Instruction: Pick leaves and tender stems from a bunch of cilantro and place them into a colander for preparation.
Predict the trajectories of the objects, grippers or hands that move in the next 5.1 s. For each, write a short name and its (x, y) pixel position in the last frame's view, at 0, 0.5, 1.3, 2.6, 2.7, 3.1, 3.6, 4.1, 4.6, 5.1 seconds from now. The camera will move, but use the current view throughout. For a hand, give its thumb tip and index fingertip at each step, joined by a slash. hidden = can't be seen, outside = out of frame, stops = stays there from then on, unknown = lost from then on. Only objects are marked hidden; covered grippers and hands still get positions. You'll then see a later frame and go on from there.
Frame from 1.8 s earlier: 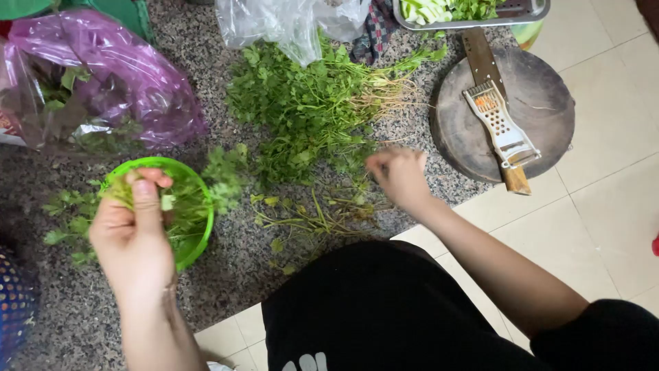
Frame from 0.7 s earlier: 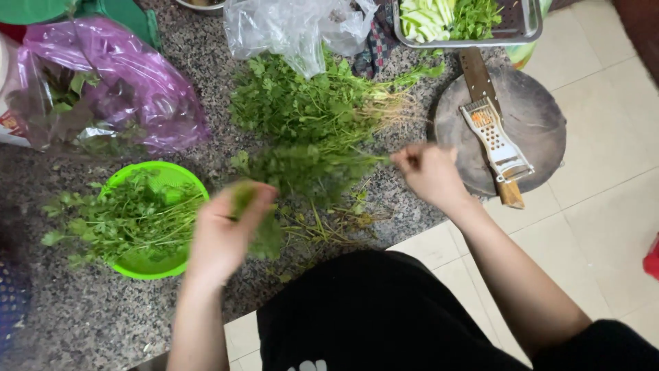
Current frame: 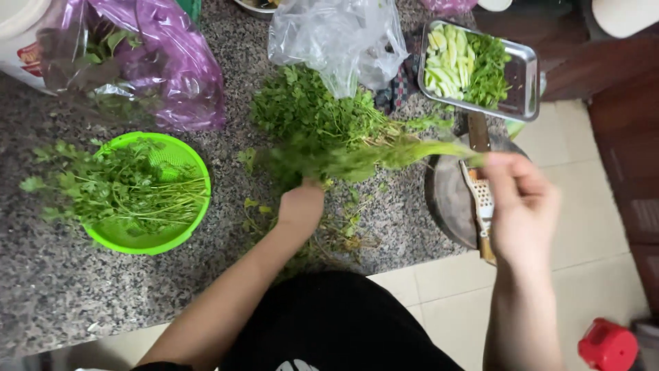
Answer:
handful of trimmed cilantro: (301, 245) (264, 246) (313, 211) (319, 207) (309, 203) (274, 189) (215, 191) (215, 204) (221, 222) (225, 232)
long cilantro sprig: (371, 158) (378, 158) (357, 172) (329, 192) hidden hidden hidden hidden hidden hidden
left hand: (312, 196)/(312, 193) (299, 192)/(306, 192) (351, 195)/(354, 174) (322, 163)/(330, 164) (284, 148)/(297, 150) (216, 155)/(233, 143) (137, 158)/(126, 147) (122, 175)/(99, 172) (110, 167)/(98, 179) (114, 186)/(93, 193)
right hand: (494, 161)/(482, 160) (494, 148)/(478, 156) (387, 169)/(389, 177) (347, 165)/(348, 162) (356, 171)/(359, 168) (366, 185)/(371, 177) (296, 195)/(295, 184) (284, 188)/(286, 176) (291, 203)/(287, 187) (301, 208)/(296, 201)

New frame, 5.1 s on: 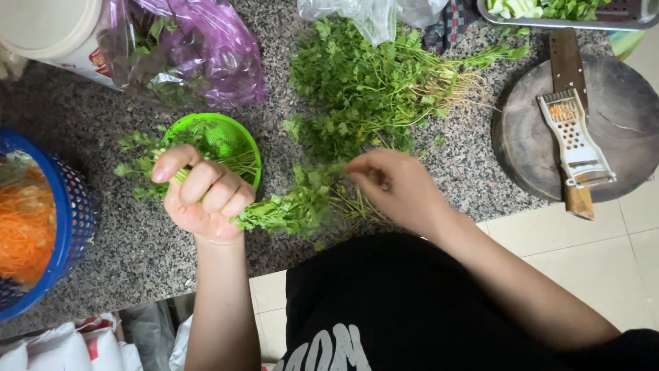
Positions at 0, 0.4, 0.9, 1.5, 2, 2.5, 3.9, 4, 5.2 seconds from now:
handful of trimmed cilantro: (270, 209) (269, 213) (260, 200) (100, 199) (193, 174) (213, 178) stops
leafy cilantro sprig: hidden hidden hidden hidden hidden hidden (386, 158) (392, 151) (437, 131)
left hand: (173, 170)/(155, 178) (170, 170)/(155, 185) (154, 166)/(140, 187) (181, 144)/(171, 140) (258, 168)/(246, 146) (295, 160)/(296, 137) (356, 174)/(358, 159) (370, 183)/(375, 166) (393, 183)/(404, 165)
right hand: (353, 179)/(348, 171) (329, 204)/(323, 192) (361, 192)/(365, 186) (416, 178)/(419, 171) (431, 164)/(434, 161) (401, 164)/(405, 151) (422, 166)/(415, 169) (435, 162)/(440, 142) (499, 120)/(493, 130)

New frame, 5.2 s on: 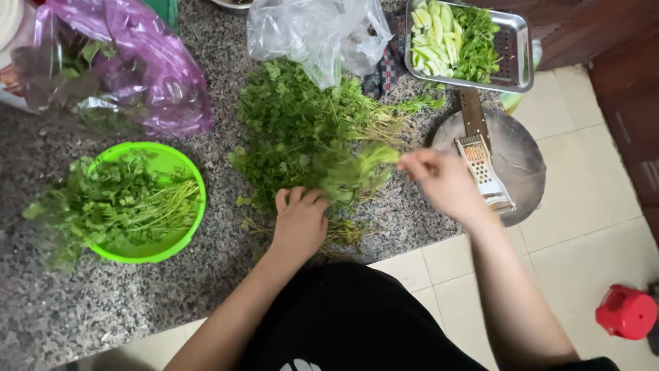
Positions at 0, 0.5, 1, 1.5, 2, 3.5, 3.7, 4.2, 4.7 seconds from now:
leafy cilantro sprig: (358, 168) (351, 164) (403, 141) (345, 164) (336, 169) (341, 171) (338, 169) (326, 171) (352, 145)
left hand: (320, 215)/(330, 198) (348, 206)/(354, 164) (359, 226)/(370, 217) (355, 194)/(364, 192) (350, 197)/(357, 193) (338, 201)/(340, 184) (334, 198)/(336, 185) (329, 198)/(326, 186) (342, 203)/(334, 197)
right hand: (406, 161)/(401, 169) (396, 166)/(390, 166) (445, 169)/(438, 160) (377, 205)/(375, 193) (378, 185)/(369, 188) (364, 204)/(356, 198) (362, 206)/(354, 200) (351, 215)/(342, 214) (370, 185)/(358, 181)

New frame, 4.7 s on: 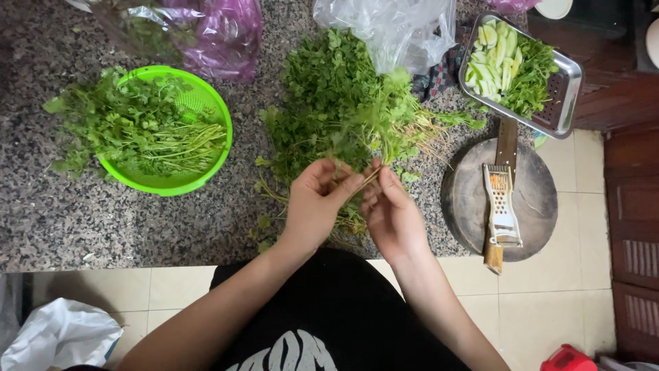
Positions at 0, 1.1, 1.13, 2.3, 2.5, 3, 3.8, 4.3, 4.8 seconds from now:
leafy cilantro sprig: (383, 126) (361, 124) (361, 124) (368, 137) (357, 139) (356, 138) (387, 130) (362, 144) (341, 148)
left hand: (357, 181)/(350, 174) (383, 164)/(378, 157) (383, 164)/(377, 157) (279, 189)/(287, 163) (326, 179)/(325, 173) (336, 154)/(322, 145) (290, 181)/(287, 177) (368, 206)/(397, 171) (350, 182)/(349, 171)
right hand: (389, 171)/(377, 164) (394, 176)/(382, 183) (393, 176)/(380, 183) (399, 173)/(386, 175) (390, 173)/(374, 176) (381, 179)/(371, 171) (408, 171)/(401, 164) (388, 184)/(392, 178) (364, 191)/(368, 175)

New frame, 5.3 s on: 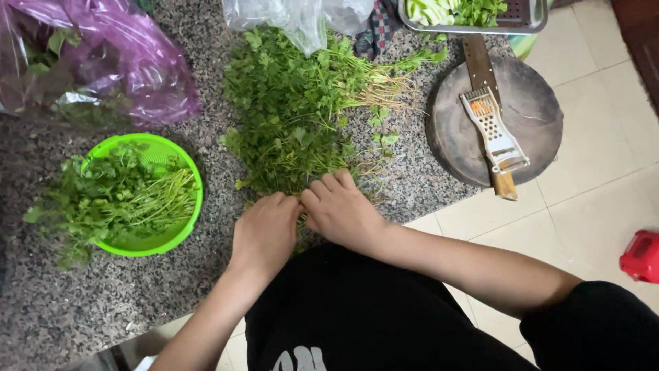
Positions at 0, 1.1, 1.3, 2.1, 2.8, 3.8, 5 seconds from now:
leafy cilantro sprig: (288, 170) (260, 179) (263, 185) (312, 181) (134, 212) (150, 226) hidden
thin cilantro stalk: hidden hidden hidden hidden hidden (340, 197) (326, 183)
left hand: (297, 209)/(292, 213) (207, 192)/(222, 196) (247, 219)/(247, 213) (319, 225)/(323, 218) (176, 193)/(180, 184) (331, 270)/(343, 254) (340, 242)/(352, 220)
right hand: (309, 215)/(314, 201) (341, 154)/(343, 153) (328, 164)/(330, 159) (337, 228)/(341, 223) (365, 220)/(366, 208) (373, 211)/(378, 196) (369, 194)/(370, 193)

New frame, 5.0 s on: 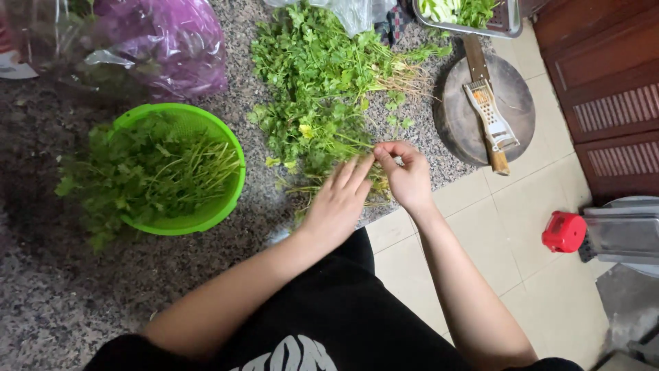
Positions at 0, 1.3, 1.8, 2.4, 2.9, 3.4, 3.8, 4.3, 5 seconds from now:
thin cilantro stalk: (335, 142) (336, 119) (344, 131) (425, 114) (384, 115) (362, 126) (358, 123) (367, 125) (350, 135)
left hand: (351, 198)/(362, 177) (333, 156)/(337, 144) (303, 138)/(281, 105) (312, 143)/(283, 117) (352, 149)/(350, 141) (353, 132)/(354, 120) (322, 107)/(324, 99) (318, 110)/(321, 102) (256, 71)/(264, 70)
right hand: (378, 151)/(377, 151) (413, 164)/(411, 163) (442, 163)/(442, 161) (487, 147)/(481, 148) (457, 148)/(447, 154) (426, 161)/(415, 162) (427, 156)/(418, 156) (441, 156)/(431, 159) (421, 164)/(412, 165)

